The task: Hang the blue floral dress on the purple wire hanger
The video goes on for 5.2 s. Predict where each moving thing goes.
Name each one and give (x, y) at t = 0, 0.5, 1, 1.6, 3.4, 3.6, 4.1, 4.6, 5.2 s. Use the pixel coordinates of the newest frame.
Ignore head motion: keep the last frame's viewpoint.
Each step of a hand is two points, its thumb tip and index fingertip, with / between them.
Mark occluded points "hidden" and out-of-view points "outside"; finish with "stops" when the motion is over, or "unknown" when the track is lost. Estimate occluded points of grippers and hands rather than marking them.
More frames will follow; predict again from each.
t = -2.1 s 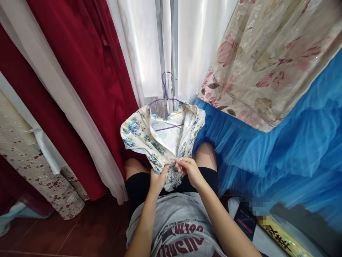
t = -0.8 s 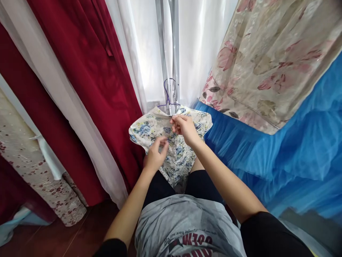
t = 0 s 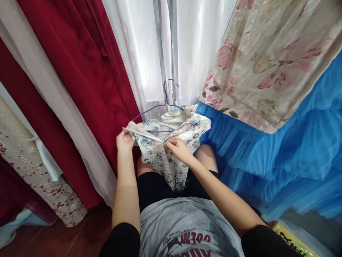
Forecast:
blue floral dress: (168, 146) (184, 160) (193, 181) (182, 147) (163, 149) (130, 177) (155, 155) (170, 137) (175, 149)
purple wire hanger: (165, 111) (165, 111) (165, 111) (165, 111) (129, 108) (110, 134) (170, 115) (183, 98) (175, 109)
left hand: (127, 126)/(126, 129) (165, 146)/(167, 147) (198, 164)/(198, 161) (161, 143)/(158, 150) (132, 104)/(131, 114) (130, 101)/(145, 107) unknown
right hand: (166, 144)/(169, 152) (194, 153)/(191, 157) (197, 167)/(197, 171) (188, 109)/(189, 110) (190, 120)/(181, 130) (169, 148)/(160, 127) (198, 134)/(200, 113) (200, 123)/(207, 108) (211, 137)/(216, 118)

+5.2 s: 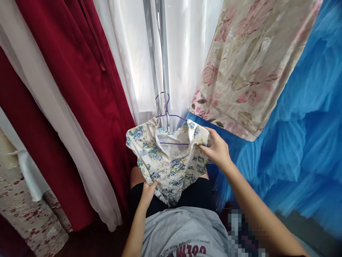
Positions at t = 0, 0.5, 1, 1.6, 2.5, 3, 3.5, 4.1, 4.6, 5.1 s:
blue floral dress: (168, 158) (168, 157) (166, 156) (168, 154) (174, 154) (170, 154) (177, 159) (180, 169) (193, 185) (170, 169)
right hand: (201, 146)/(205, 129) (187, 168)/(187, 173) (180, 169)/(182, 173) (179, 172)/(183, 179) (169, 127)/(169, 132) (174, 137)/(176, 142) (180, 154)/(181, 158) (190, 152)/(189, 160) (200, 175)/(191, 166) (186, 144)/(183, 138)

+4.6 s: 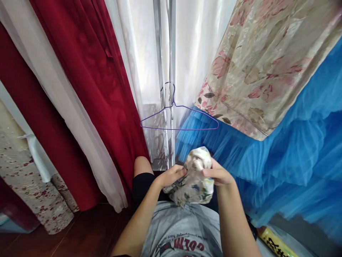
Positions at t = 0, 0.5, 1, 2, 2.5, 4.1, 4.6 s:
blue floral dress: (192, 180) (170, 162) (163, 154) (182, 149) (176, 147) hidden (165, 159)
right hand: (201, 171)/(192, 161) (189, 139)/(186, 132) (182, 137)/(180, 138) (208, 116)/(204, 122) unknown

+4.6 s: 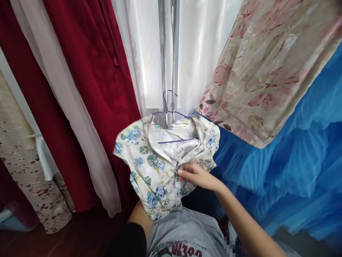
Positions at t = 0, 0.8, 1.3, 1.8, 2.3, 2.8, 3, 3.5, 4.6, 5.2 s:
blue floral dress: (165, 163) (163, 156) (163, 152) (164, 151) (165, 157) (162, 155) (165, 161) (183, 174) (191, 180) (166, 162)
right hand: (178, 173)/(179, 181) (174, 174)/(175, 184) (166, 175)/(167, 185) (165, 120)/(162, 127) (165, 129)/(165, 137) (160, 159)/(163, 167) (167, 157)/(168, 165) (190, 152)/(181, 159) (209, 162)/(204, 159) (183, 123)/(183, 123)

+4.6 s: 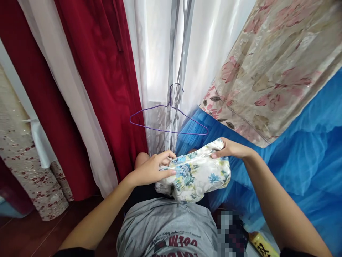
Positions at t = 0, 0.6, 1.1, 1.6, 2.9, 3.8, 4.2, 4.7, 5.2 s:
blue floral dress: (195, 173) (169, 155) (169, 142) (169, 147) (178, 140) (173, 147) stops
purple wire hanger: (170, 116) (170, 116) (170, 107) (171, 106) (200, 102) (184, 109) stops
left hand: (177, 173)/(176, 164) (147, 146)/(144, 149) (137, 113)/(141, 111) (149, 109)/(148, 112) (155, 128)/(167, 138) unknown
right hand: (213, 157)/(207, 154) (188, 117)/(188, 117) (188, 115)/(185, 116) (209, 121)/(201, 125) (213, 132)/(218, 116) (182, 169)/(183, 177) (185, 166)/(187, 174) (181, 165)/(184, 172) (183, 165)/(186, 172)

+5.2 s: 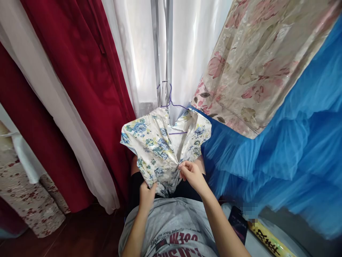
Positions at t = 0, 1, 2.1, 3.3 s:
blue floral dress: (166, 148) (169, 142) (176, 150) (193, 176)
left hand: (156, 183)/(154, 177) (172, 170)/(173, 171) (148, 145)/(148, 147) (169, 174)/(165, 176)
right hand: (178, 165)/(181, 171) (169, 118)/(170, 122) (187, 151)/(188, 155) (218, 156)/(213, 166)

